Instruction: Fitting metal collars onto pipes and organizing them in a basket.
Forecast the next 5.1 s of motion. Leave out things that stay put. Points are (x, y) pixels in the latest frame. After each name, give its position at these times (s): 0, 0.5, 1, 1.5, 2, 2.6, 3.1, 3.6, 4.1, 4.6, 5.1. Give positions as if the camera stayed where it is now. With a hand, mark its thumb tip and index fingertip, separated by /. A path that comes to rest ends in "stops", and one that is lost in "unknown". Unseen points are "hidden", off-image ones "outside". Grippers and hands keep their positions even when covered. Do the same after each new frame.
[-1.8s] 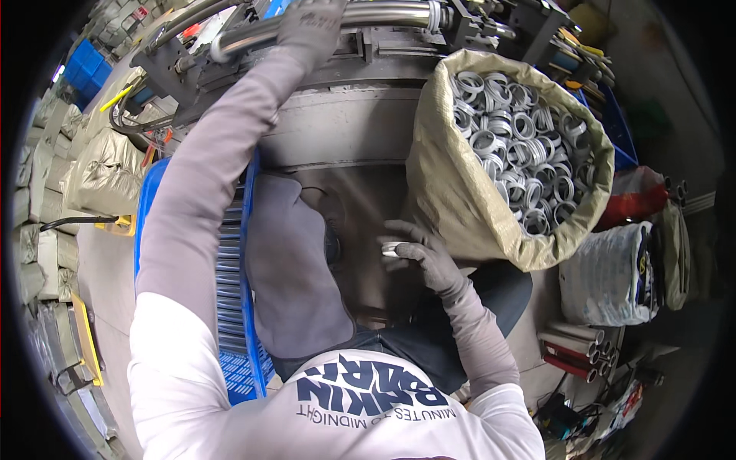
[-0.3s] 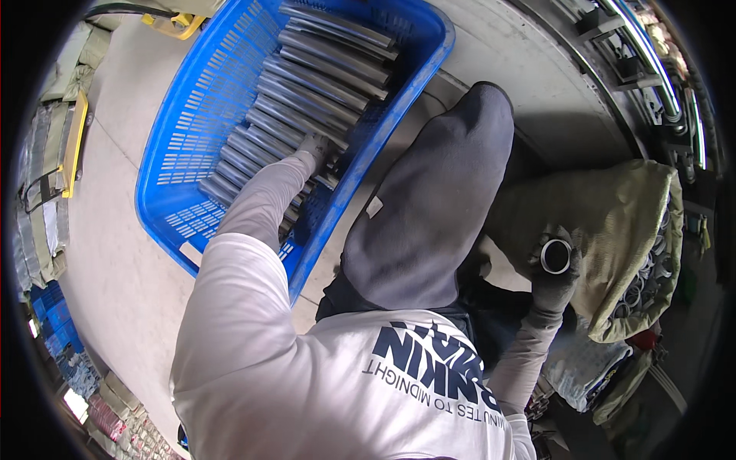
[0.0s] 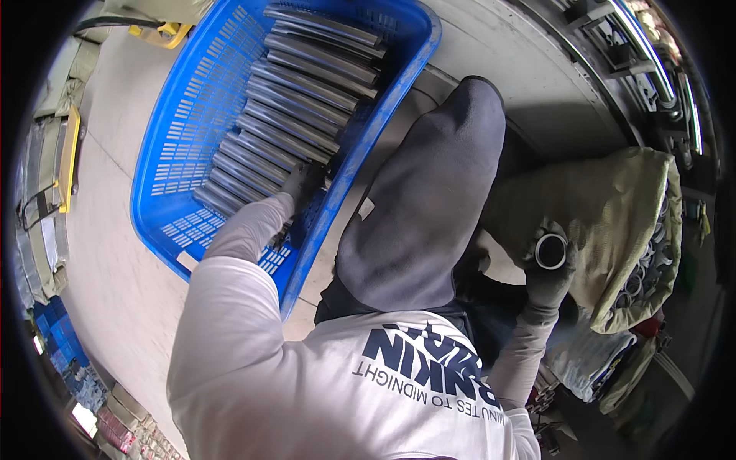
shiny steel pipe: hidden hidden hidden (300, 87) (485, 208) (497, 225) (597, 205) (604, 153) (515, 218) (535, 244) (524, 240)
threaded metal collar: (551, 251) (570, 251) (577, 268) (584, 244) (559, 251) (547, 253) (584, 277) (526, 242) (390, 177) (391, 178) (386, 167)
threaded metal collar: hidden hidden hidden hidden hidden hidden hidden hidden (632, 288) (576, 264) (572, 266)
left hand: (319, 184)/(327, 173) (303, 151)/(312, 132) (339, 94)/(345, 76) (337, 96)/(336, 81) (500, 230)/(524, 206) (505, 240)/(525, 222) (550, 215)/(563, 152) (596, 212)/(629, 167) (515, 228)/(546, 205) (511, 236)/(544, 213) (503, 236)/(533, 214)
right hand: (574, 244)/(552, 224) (571, 227)/(550, 210) (578, 257)/(563, 238) (582, 236)/(559, 217) (569, 231)/(549, 214) (562, 240)/(549, 224) (578, 259)/(582, 245) (625, 266)/(639, 267) (629, 276)/(635, 276) (594, 260)/(587, 234) (590, 255)/(577, 237)

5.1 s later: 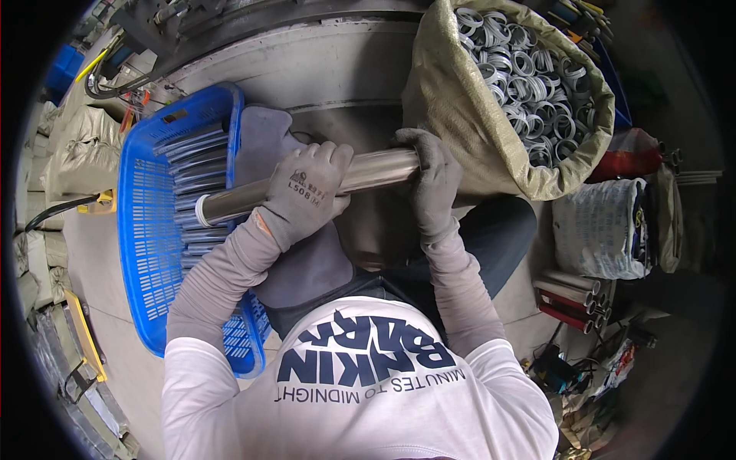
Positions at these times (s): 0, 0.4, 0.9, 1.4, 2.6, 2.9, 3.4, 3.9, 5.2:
shiny steel pipe: (311, 184) (317, 181) (273, 13) outside outside stops
shiny steel pipe: hidden hidden hidden hidden hidden hidden hidden (218, 212) (289, 193)
threaded metal collar: (202, 210) (202, 216) (152, 72) outside outside stops
threaded metal collar: (419, 163) (409, 159) outside hidden hidden hidden hidden hidden hidden
threaded metal collar: hidden hidden hidden (537, 151) (498, 154) (416, 171) (375, 155) (405, 158) (392, 174)
left hand: (339, 193)/(343, 157) (325, 197)/(337, 150) (289, 25)/outside outside (424, 174)/(438, 126) (414, 208)/(422, 137) (258, 144)/(241, 111) (236, 211)/(237, 198) (343, 198)/(345, 158)
right hand: (422, 139)/(401, 137) (414, 135)/(411, 126) (535, 142)/(545, 137) (536, 162)/(540, 153) (502, 147)/(478, 130) (404, 183)/(394, 157) (406, 134)/(363, 133) (424, 146)/(403, 133) (396, 159)/(379, 151)

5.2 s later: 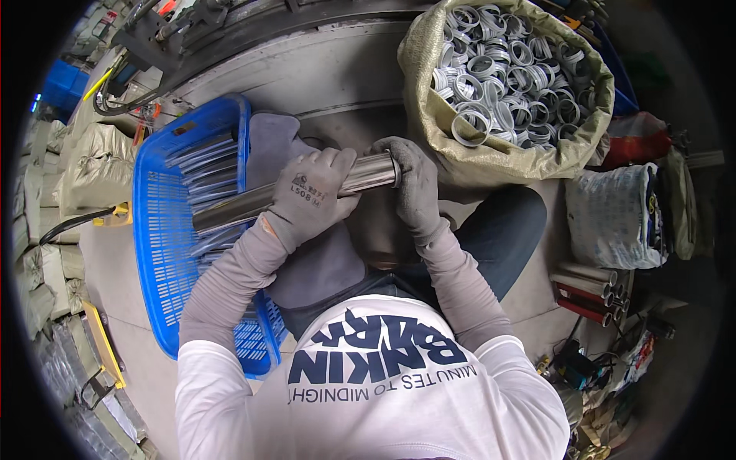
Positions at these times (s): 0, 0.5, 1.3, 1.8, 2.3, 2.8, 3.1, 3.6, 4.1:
shiny steel pipe: (297, 193) (296, 193) (275, 151) (317, 166) (311, 175) (314, 173) (314, 180) (315, 190) (313, 183)
threaded metal collar: (396, 170) (391, 171) (409, 171) (213, 225) (212, 227) (213, 223) (214, 223) (213, 213) (212, 216)
threaded metal collar: hidden hidden hidden hidden hidden (495, 127) (502, 132) (409, 131) (412, 159)
left hand: (350, 196)/(350, 157) (353, 195)/(354, 158) (196, 150)/(212, 123) (324, 178)/(330, 136) (327, 187)/(328, 144) (326, 188)/(328, 144) (328, 192)/(331, 148) (330, 202)/(338, 159) (332, 197)/(334, 154)
right hand: (399, 155)/(382, 148) (395, 150)/(384, 146) (407, 161)/(411, 142) (454, 131)/(463, 101) (479, 122)/(491, 96) (494, 128)/(500, 109) (537, 118)/(511, 96) (440, 118)/(439, 103) (415, 143)/(394, 134)

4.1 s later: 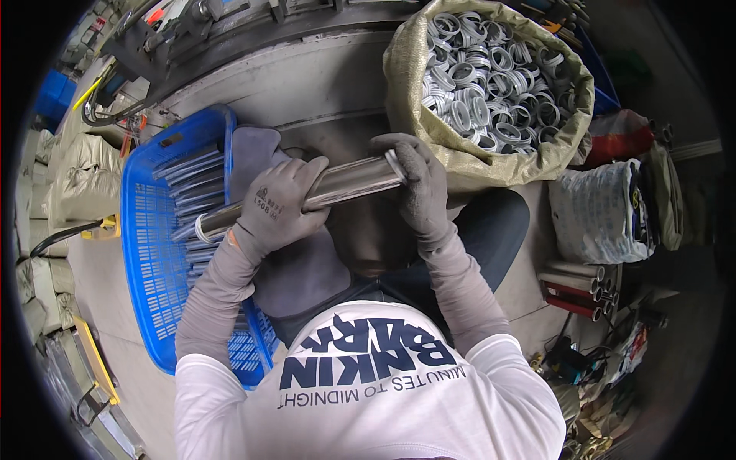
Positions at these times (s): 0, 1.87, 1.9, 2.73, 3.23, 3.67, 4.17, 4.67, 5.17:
shiny steel pipe: (301, 193) outside stops
threaded metal collar: (202, 228) outside stops
threaded metal collar: (397, 167) outside stops
left hand: (320, 207)/(322, 164) (398, 36)/(374, 3) (404, 48)/(378, 14) (384, 69)/(396, 60) (434, 27)/(423, 39) (370, 31)/(385, 30) (467, 130)/(482, 109) (484, 152)/(503, 132) (459, 155)/(474, 139)
right hand: (400, 153)/(380, 144) (576, 143)/(591, 133) (577, 134)/(594, 125) (600, 130)/(598, 123) (555, 78)/(556, 83) (583, 111)/(585, 113) (523, 147)/(526, 141) (491, 168)/(493, 156) (479, 166)/(482, 152)

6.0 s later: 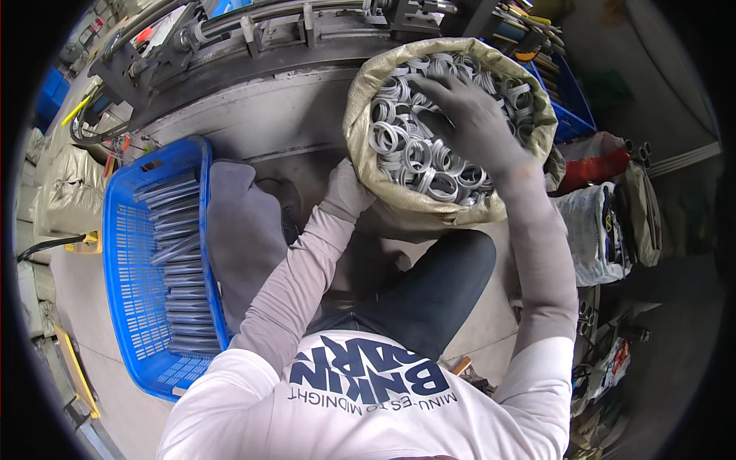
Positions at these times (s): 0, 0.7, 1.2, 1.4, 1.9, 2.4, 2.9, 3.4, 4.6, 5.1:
woven sack of collars: (446, 132) (451, 137) (446, 139) (443, 142) (456, 134) (459, 137) (458, 132) (443, 146) (443, 143) (461, 137)
left hand: (372, 162)/(379, 152) (355, 85)/(346, 83) (368, 77)/(371, 80) (388, 90)/(397, 79) (417, 86)/(405, 58) (435, 102)/(433, 74) (471, 155)/(471, 112) (478, 54)/(474, 48) (481, 66)/(478, 59) (516, 126)/(521, 118)
right hand: (427, 118)/(418, 92) (361, 54)/(369, 46) (476, 56)/(472, 52) (480, 62)/(476, 55) (504, 94)/(515, 80) (513, 128)/(513, 115) (524, 121)/(549, 109) (539, 130)/(544, 115) (534, 117)/(531, 111) (544, 143)/(548, 148)

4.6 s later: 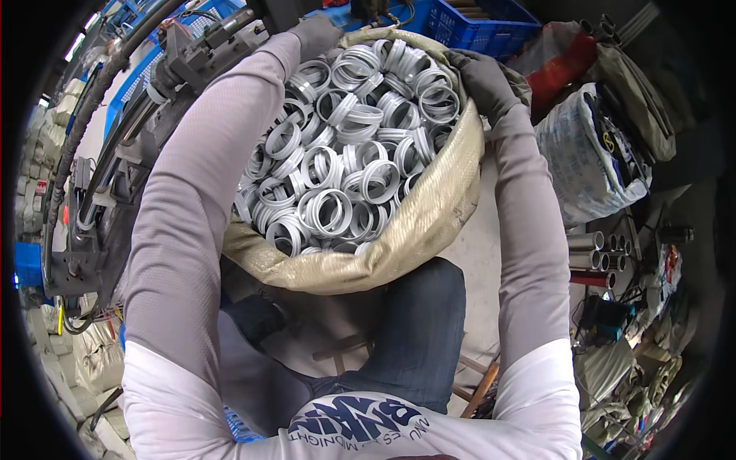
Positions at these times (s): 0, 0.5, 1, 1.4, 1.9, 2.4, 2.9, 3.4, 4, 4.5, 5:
woven sack of collars: (351, 161) (348, 160) (352, 151) (339, 150) (341, 153) (339, 171) (346, 181) (336, 174) (326, 174) (331, 178) (341, 165)
left hand: (342, 43)/(339, 36) (405, 104)/(409, 86) (456, 211)/(451, 198) (440, 253)/(447, 238) (390, 253)/(392, 247) (354, 292)/(363, 271) (315, 245)/(303, 255) (314, 260)/(311, 255) (269, 226)/(269, 220) (261, 234)/(266, 222) (228, 175)/(224, 173)
right hand: (441, 62)/(434, 55) (468, 93)/(480, 91) (476, 119)/(476, 107) (464, 119)/(472, 107) (475, 137)/(491, 123) (476, 189)/(469, 173) (477, 192)/(486, 180) (253, 186)/(239, 184) (218, 221)/(204, 205) (364, 296)/(349, 291) (454, 131)/(474, 109)

